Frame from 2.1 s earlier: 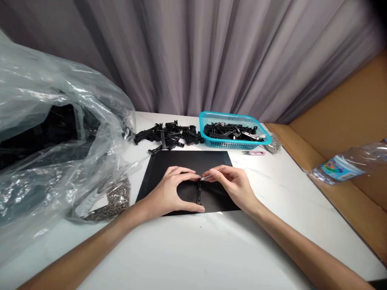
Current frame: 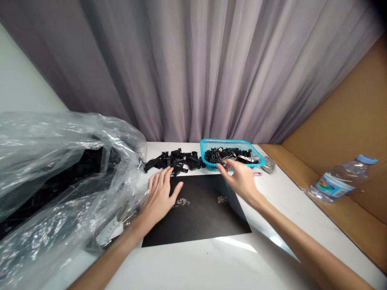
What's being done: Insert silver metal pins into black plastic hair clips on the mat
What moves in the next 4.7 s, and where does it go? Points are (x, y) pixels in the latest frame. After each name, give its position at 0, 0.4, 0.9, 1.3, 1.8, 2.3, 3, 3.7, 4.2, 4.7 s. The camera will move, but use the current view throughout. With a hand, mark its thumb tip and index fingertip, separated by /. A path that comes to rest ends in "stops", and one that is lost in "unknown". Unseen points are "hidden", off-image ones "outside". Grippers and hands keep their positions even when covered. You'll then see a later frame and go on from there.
black plastic hair clip: hidden hidden (173, 176) (173, 177) (177, 178) (202, 196) (198, 200) (201, 208) (201, 209) (203, 211)
thin metal pick tool: hidden hidden hidden (202, 212) (206, 217) hidden hidden hidden (213, 216) (214, 217)
left hand: (180, 182)/(174, 168) (171, 183)/(173, 178) (175, 178)/(174, 175) (175, 175)/(172, 175) (177, 182)/(176, 177) (198, 194)/(201, 192) (208, 209)/(202, 196) (203, 219)/(203, 200) (201, 220)/(205, 200) (203, 224)/(208, 203)
right hand: (219, 165)/(222, 168) (215, 171)/(214, 175) (193, 218)/(187, 201) (200, 201)/(198, 206) (203, 207)/(197, 209) (211, 200)/(207, 203) (213, 200)/(213, 201) (209, 214)/(206, 218) (207, 220)/(204, 223) (208, 222)/(207, 226)

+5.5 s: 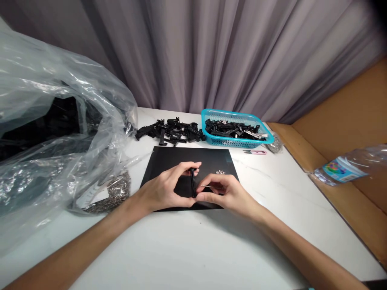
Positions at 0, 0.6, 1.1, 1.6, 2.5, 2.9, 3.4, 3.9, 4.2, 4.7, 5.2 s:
thin metal pick tool: (208, 187) hidden hidden hidden (206, 192) (205, 192) (208, 189) (208, 189) (207, 189) (205, 189) (216, 170)
right hand: (197, 196)/(199, 195) (204, 189)/(201, 192) (199, 196)/(202, 198) (199, 201)/(202, 200) (198, 197)/(199, 198) (200, 193)/(198, 196) (197, 194)/(200, 196) (195, 193)/(199, 196) (195, 194)/(199, 196) (195, 194)/(200, 196) (211, 171)/(209, 180)

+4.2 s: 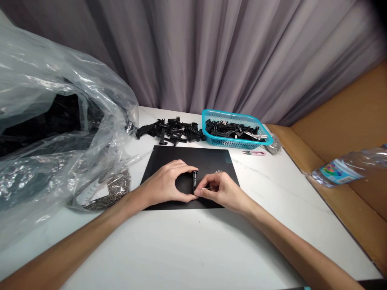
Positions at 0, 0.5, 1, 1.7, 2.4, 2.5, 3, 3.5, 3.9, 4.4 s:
black plastic hair clip: (195, 182) (195, 181) (196, 182) (192, 173) (193, 177) stops
thin metal pick tool: (206, 188) (204, 188) (216, 169) (212, 174) (210, 178) (209, 180) (209, 184) stops
left hand: (194, 195)/(198, 172) (194, 195)/(199, 171) (195, 197)/(199, 172) (195, 186)/(196, 162) (195, 191)/(195, 167) stops
right hand: (195, 193)/(198, 195) (194, 193)/(199, 196) (210, 170)/(209, 180) (209, 179)/(208, 178) (205, 183)/(203, 184) (203, 185)/(202, 186) (200, 189)/(198, 191) stops

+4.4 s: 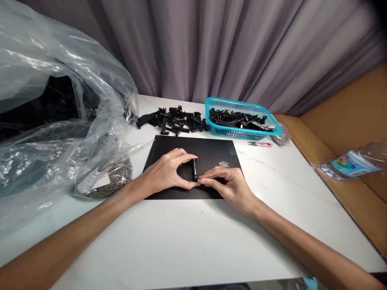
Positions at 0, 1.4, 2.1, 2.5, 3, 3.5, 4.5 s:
thin metal pick tool: (211, 176) (213, 173) (212, 175) (213, 175) (212, 175) (210, 176) (233, 144)
right hand: (201, 181)/(199, 183) (207, 176)/(203, 181) (207, 177)/(202, 183) (210, 175)/(206, 183) (208, 177)/(201, 182) (205, 179)/(201, 183) (235, 146)/(232, 159)

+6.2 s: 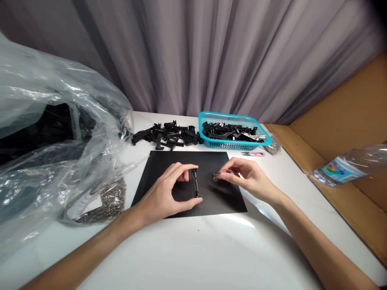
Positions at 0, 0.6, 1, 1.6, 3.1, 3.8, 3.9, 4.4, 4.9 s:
black plastic hair clip: (196, 183) (198, 191) (198, 193) (199, 194) (202, 198) (202, 200) stops
thin metal pick tool: (232, 172) (221, 181) (217, 179) (218, 181) (223, 189) (227, 199) (228, 200) (227, 197) (225, 212)
left hand: (198, 197)/(198, 170) (199, 208)/(201, 177) (201, 212)/(202, 181) (202, 210)/(201, 181) (204, 213)/(202, 183) (203, 214)/(203, 182) (203, 212)/(203, 182) (204, 213)/(203, 183) (205, 217)/(204, 185)
right hand: (221, 176)/(223, 177) (209, 185)/(208, 184) (209, 184)/(206, 180) (207, 193)/(209, 187) (205, 188)/(203, 188) (211, 189)/(205, 189) (211, 188)/(205, 189) (210, 186)/(206, 189) (211, 192)/(201, 191)

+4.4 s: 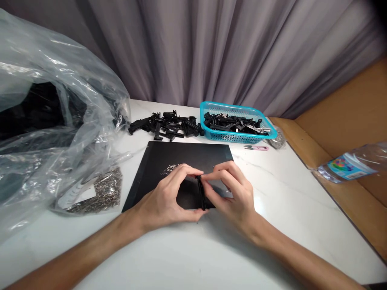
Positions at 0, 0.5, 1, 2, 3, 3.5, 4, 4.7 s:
thin metal pick tool: (228, 191) (226, 206) (222, 200) (217, 191) (210, 191) (216, 198) (212, 210) hidden
right hand: (210, 178)/(206, 182) (211, 185)/(200, 184) (215, 171)/(206, 158) (211, 181)/(207, 184) (209, 179)/(206, 178) (209, 181)/(204, 177) (208, 188)/(201, 187) (208, 176)/(203, 171)

